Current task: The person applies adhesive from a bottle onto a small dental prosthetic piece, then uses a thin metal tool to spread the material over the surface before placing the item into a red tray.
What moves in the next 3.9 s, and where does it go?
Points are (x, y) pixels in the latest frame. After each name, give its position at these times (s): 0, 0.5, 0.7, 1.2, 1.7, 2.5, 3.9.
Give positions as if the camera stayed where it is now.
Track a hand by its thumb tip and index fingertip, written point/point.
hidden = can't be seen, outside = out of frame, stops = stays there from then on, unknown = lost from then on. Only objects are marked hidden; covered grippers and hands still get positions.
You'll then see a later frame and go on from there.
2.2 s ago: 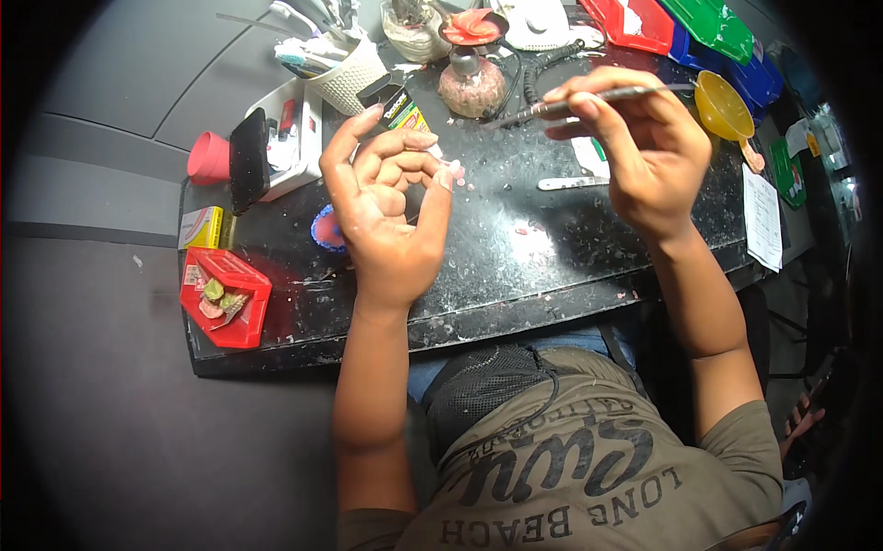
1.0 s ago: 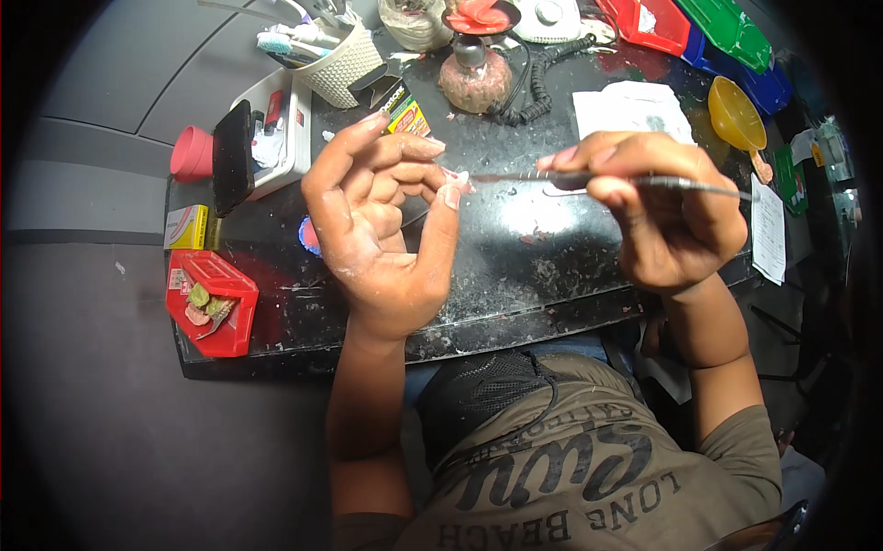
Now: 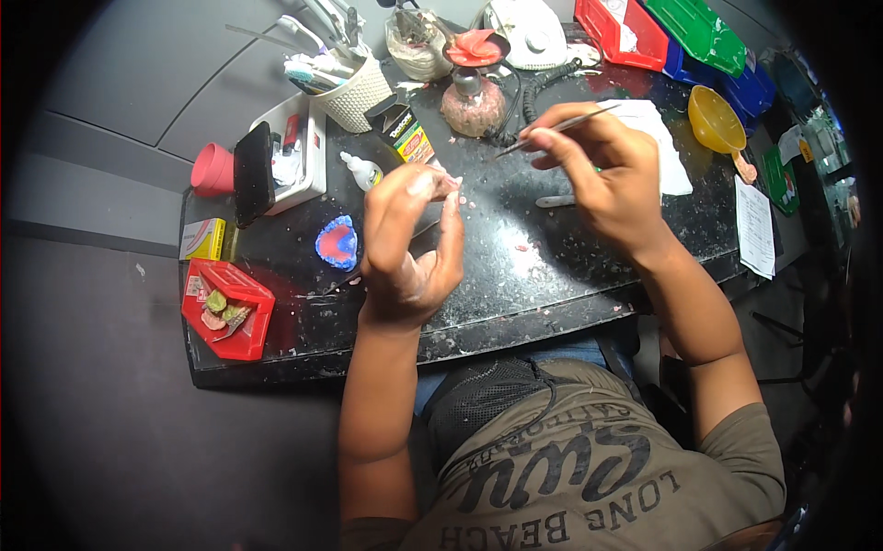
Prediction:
small pink dental prosthetic piece: (454, 183) (466, 192) (467, 192) (465, 190) (445, 180) (451, 183) (454, 235)
thin metal dental tool: (556, 128) (593, 143) (593, 146) (591, 149) (528, 145) (578, 159) (601, 111)
left hand: (449, 191)/(412, 167) (461, 205)/(441, 226) (461, 205)/(442, 225) (460, 203)/(443, 219) (442, 195)/(390, 194) (447, 194)/(405, 187) (457, 309)/(376, 282)
right hand: (542, 133)/(542, 127) (588, 139)/(580, 124) (588, 143)/(581, 134) (590, 146)/(581, 133) (519, 150)/(522, 144) (578, 157)/(573, 137) (609, 114)/(598, 100)

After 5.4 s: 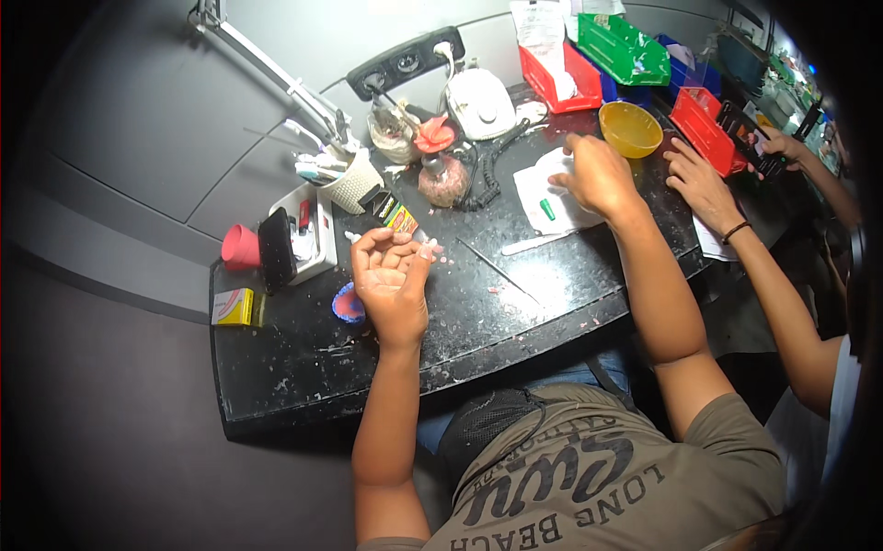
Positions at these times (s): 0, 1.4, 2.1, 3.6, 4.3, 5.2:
stained white paper tissue: (555, 196) (523, 172) (534, 207) (550, 191) stops
peach dental cast model: (671, 176) (671, 176) (671, 176) (656, 179) (665, 176) (674, 147)
left hand: (426, 247)/(390, 225) (420, 242)/(388, 222) (421, 244)/(390, 222) (430, 236)/(405, 214) (461, 269)/(460, 242) (457, 269)/(455, 241)
right hand: (552, 177)/(566, 153) (535, 160)/(547, 148) (526, 159)/(537, 139) (662, 178)/(668, 175) (676, 181)/(677, 167) (676, 149)/(675, 121)

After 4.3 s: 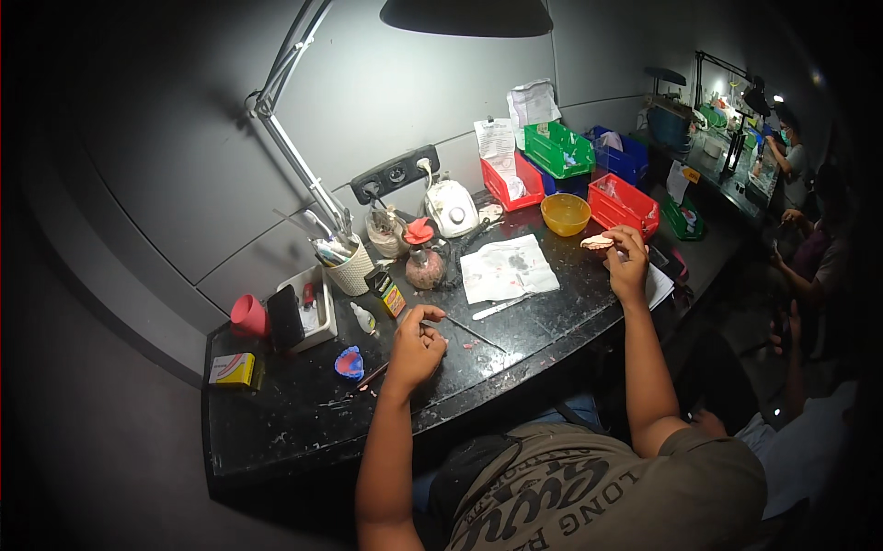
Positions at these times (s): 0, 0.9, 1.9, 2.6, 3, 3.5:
stained white paper tissue: (506, 269) (506, 269) (506, 269) (506, 269) (506, 267) (528, 244)
peach dental cast model: (597, 242) (599, 217) (629, 212) hidden hidden hidden
left hand: (441, 336)/(440, 314) (437, 338)/(436, 315) (440, 331)/(436, 308) (434, 327)/(429, 305) (425, 318)/(416, 299) (421, 314)/(410, 298)
right hand: (608, 244)/(606, 233) (600, 218)/(598, 196) (622, 212)/(613, 191) (636, 214)/(609, 193) (541, 266)/(545, 248) (545, 209)/(551, 207)

